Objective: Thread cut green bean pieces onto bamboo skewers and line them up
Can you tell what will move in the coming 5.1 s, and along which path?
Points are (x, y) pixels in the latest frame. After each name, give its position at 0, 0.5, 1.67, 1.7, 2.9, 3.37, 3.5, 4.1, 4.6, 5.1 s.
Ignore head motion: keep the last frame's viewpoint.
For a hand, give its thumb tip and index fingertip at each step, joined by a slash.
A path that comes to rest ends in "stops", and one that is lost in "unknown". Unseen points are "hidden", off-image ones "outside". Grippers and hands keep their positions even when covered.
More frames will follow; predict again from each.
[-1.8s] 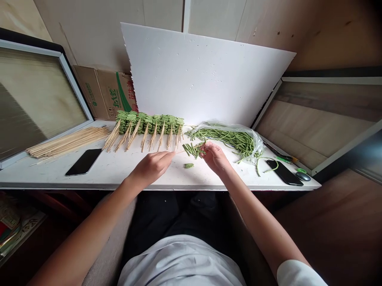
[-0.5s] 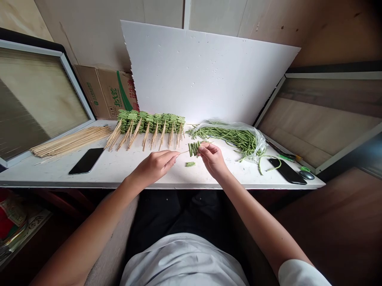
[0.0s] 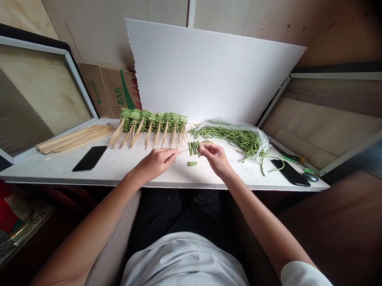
bamboo skewer with green bean pieces: (190, 149) (182, 142) (187, 145) (187, 144) (186, 145) (186, 145) (186, 146) (185, 147) (185, 146) (189, 142)
cut green bean piece: (198, 147) (189, 139) hidden hidden hidden hidden hidden hidden hidden hidden
cut green bean piece: hidden (192, 162) (205, 140) (206, 139) (209, 139) (209, 140) (209, 141) (207, 142) (206, 142) (211, 139)
left hand: (176, 155)/(180, 159) (169, 149)/(172, 150) (171, 151)/(175, 149) (171, 151)/(175, 149) (169, 151)/(174, 150) (170, 151)/(175, 150) (170, 151)/(175, 150) (169, 151)/(174, 152) (168, 151)/(173, 151) (167, 147)/(170, 148)
right hand: (199, 149)/(200, 150) (192, 163)/(191, 160) (208, 141)/(204, 142) (208, 141)/(204, 142) (209, 141)/(209, 142) (209, 141)/(209, 143) (209, 142)/(209, 143) (206, 144)/(206, 144) (205, 144)/(206, 145) (210, 140)/(212, 141)

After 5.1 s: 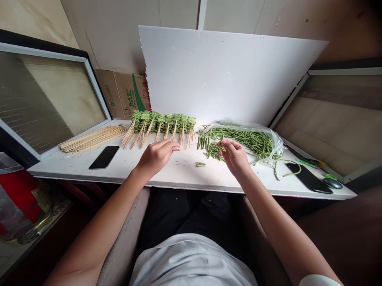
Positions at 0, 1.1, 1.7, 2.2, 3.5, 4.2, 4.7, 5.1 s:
bamboo skewer with green bean pieces: (199, 143) (194, 147) (189, 148) (186, 150) (189, 148) (191, 148) (190, 144) (193, 144)
cut green bean piece: (221, 141) (215, 144) (209, 148) (206, 148) (199, 150) (201, 149) (200, 143) (203, 143)
cut green bean piece: hidden hidden hidden hidden hidden (201, 164) (213, 143) (217, 142)
left hand: (177, 148)/(180, 149) (163, 149)/(174, 150) (162, 149)/(171, 151) (162, 150)/(171, 152) (161, 149)/(172, 150) (164, 151)/(175, 152) stops
right hand: (221, 141)/(222, 143) (214, 146)/(216, 146) (209, 150)/(209, 150) (206, 151)/(206, 151) (200, 155)/(198, 152) (203, 162)/(200, 162) (215, 145)/(212, 145) (219, 142)/(216, 141)

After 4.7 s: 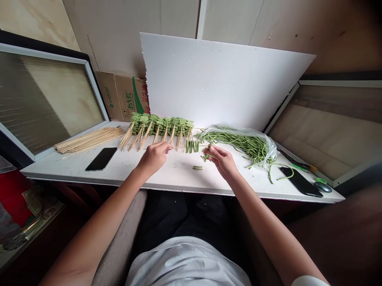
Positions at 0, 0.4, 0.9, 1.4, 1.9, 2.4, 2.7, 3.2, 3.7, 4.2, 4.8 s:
cut green bean piece: (209, 146) (213, 145) (213, 145) (213, 146) (212, 145) (204, 149) stops
cut green bean piece: hidden hidden hidden hidden hidden (197, 166) (197, 166) (198, 168) (212, 146) stops
right hand: (211, 149)/(209, 148) (215, 145)/(212, 145) (214, 146)/(211, 145) (213, 147)/(211, 147) (212, 147)/(211, 146) (207, 151)/(205, 147) (200, 160)/(200, 158) (194, 168)/(197, 168) (214, 146)/(210, 147) stops

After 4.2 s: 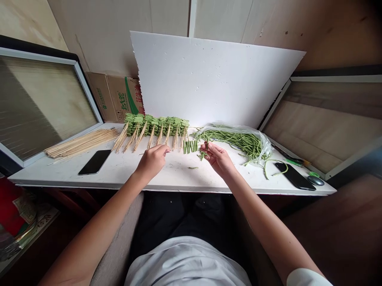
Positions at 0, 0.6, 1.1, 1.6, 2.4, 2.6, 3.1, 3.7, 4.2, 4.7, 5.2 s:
cut green bean piece: (207, 145) (206, 145) (206, 145) (205, 142) (207, 145) (208, 145) (207, 145) (206, 146) (199, 149) (198, 150) (199, 152)
right hand: (209, 144)/(205, 144) (208, 144)/(204, 145) (207, 145)/(205, 146) (207, 144)/(206, 144) (206, 146)/(205, 148) (206, 147)/(204, 149) (206, 147)/(205, 148) (205, 148)/(203, 150) (206, 148)/(205, 148) (203, 149)/(203, 151) (201, 152)/(199, 154)

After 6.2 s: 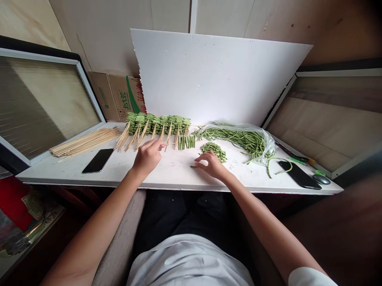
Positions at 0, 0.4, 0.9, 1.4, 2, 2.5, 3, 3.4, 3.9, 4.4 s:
bamboo skewer with green bean pieces: (181, 143) (181, 143) (186, 143) (187, 145) (188, 146) (188, 147) (187, 148) (183, 144) (175, 161) (173, 162)
cut green bean piece: (195, 166) (195, 160) (208, 140) (209, 141) (211, 141) (210, 142) (203, 148) (196, 143) (186, 162) (185, 163)
left hand: (153, 150)/(165, 148) (152, 149)/(165, 147) (155, 151)/(168, 149) (157, 152)/(170, 150) (158, 152)/(170, 151) (157, 153)/(170, 152) (155, 153)/(169, 152) (158, 151)/(167, 150) (161, 159)/(161, 161) (163, 159)/(160, 163)
right hand: (194, 164)/(195, 163) (194, 160)/(196, 162) (210, 142)/(206, 145) (211, 142)/(208, 142) (212, 143)/(211, 145) (210, 145)/(211, 148) (203, 149)/(203, 149) (210, 144)/(204, 145) (224, 142)/(219, 142) (241, 142)/(236, 138)

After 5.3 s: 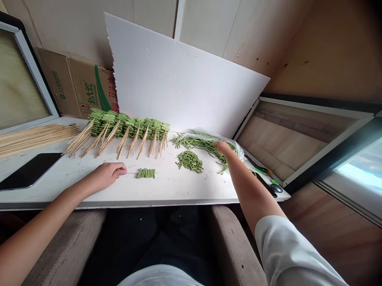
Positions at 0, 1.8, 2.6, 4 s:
whole long green bean: (219, 145) hidden (183, 138) (154, 133)
left hand: (127, 171)/(123, 176) (125, 169)/(123, 174) (145, 139)/(146, 140) (99, 123)/(101, 126)

